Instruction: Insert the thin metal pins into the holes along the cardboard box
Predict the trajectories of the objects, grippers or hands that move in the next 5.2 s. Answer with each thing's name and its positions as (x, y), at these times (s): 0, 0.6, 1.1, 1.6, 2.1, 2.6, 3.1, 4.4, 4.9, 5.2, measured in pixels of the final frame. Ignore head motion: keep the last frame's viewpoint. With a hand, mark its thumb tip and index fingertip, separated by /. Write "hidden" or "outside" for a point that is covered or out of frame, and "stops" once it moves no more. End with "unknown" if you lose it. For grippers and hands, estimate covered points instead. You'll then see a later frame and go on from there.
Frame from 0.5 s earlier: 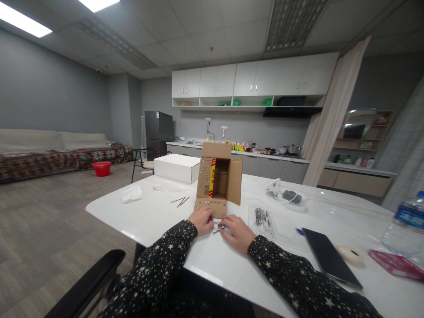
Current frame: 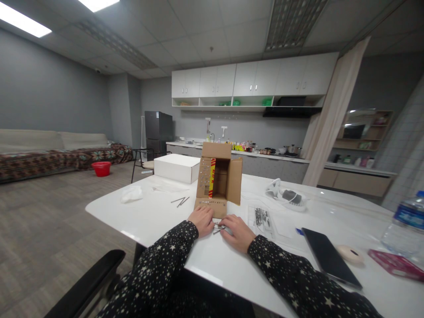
left hand: (212, 222)/(211, 220) (213, 222)/(213, 221) (212, 223)/(213, 223) (212, 223)/(213, 221) (213, 219)/(214, 220) (211, 207)/(214, 207) (205, 202)/(209, 192) (209, 202)/(209, 201) stops

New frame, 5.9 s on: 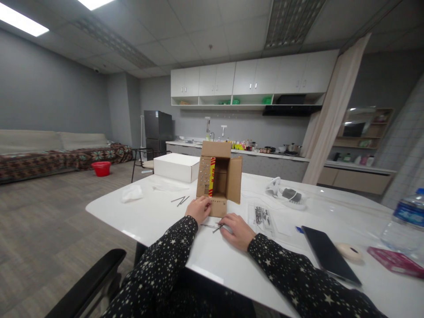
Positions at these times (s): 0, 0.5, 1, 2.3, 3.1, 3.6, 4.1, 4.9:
left hand: (209, 207)/(211, 206) (209, 208)/(212, 208) (210, 209)/(213, 209) (213, 222)/(216, 222) (216, 224)/(217, 223) (218, 227)/(218, 224) stops
right hand: (224, 229)/(219, 227) (222, 231)/(216, 228) (220, 235)/(211, 230) (225, 230)/(218, 224) (225, 230)/(218, 225) stops

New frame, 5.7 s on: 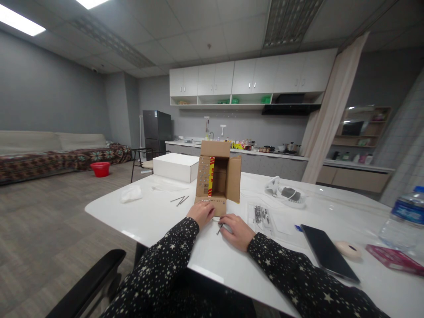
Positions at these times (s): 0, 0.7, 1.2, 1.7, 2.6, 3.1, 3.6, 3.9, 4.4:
thin metal pin: (213, 210) hidden hidden hidden (207, 200) (208, 200) (209, 200) (210, 200) hidden
left hand: (212, 210)/(212, 212) (208, 219)/(210, 217) (210, 221)/(210, 220) (210, 220)/(209, 217) (207, 200)/(210, 198) (208, 199)/(210, 198) (209, 199)/(211, 198) (209, 202)/(213, 200) (209, 205)/(211, 203)

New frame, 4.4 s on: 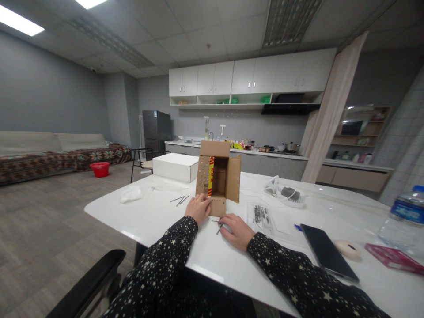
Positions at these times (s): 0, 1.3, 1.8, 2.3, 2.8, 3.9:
left hand: (209, 205)/(210, 203) (214, 221)/(216, 222) (214, 220)/(215, 221) (214, 220)/(215, 221) (215, 220)/(216, 221) (217, 220)/(219, 222)
right hand: (223, 229)/(218, 227) (227, 223)/(226, 221) (227, 223)/(225, 222) (225, 226)/(219, 222) stops

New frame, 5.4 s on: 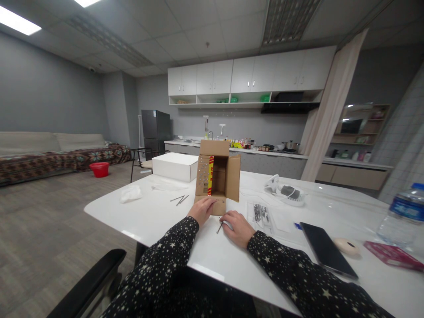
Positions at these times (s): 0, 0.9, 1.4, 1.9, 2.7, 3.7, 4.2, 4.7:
left hand: (213, 204)/(217, 202) (209, 199)/(212, 198) (212, 200)/(215, 197) (210, 199)/(213, 198) (211, 201)/(212, 201) (211, 207)/(213, 207) (212, 211)/(215, 210) (214, 215)/(217, 215)

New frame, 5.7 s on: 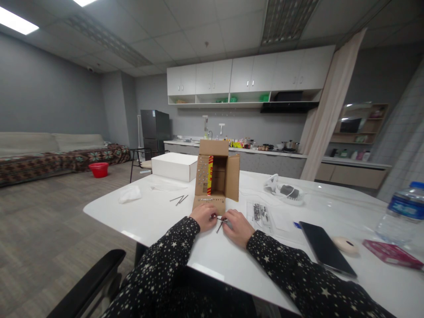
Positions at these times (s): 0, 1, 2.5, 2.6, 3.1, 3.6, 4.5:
thin metal pin: (220, 218) (219, 217) (218, 216) (218, 216) (218, 215) (216, 208) (208, 197)
left hand: (215, 218)/(217, 219) (214, 219)/(214, 219) (218, 218)/(218, 218) (218, 217)/(218, 218) (217, 217)/(217, 217) (217, 210)/(216, 211) (210, 197)/(211, 198)

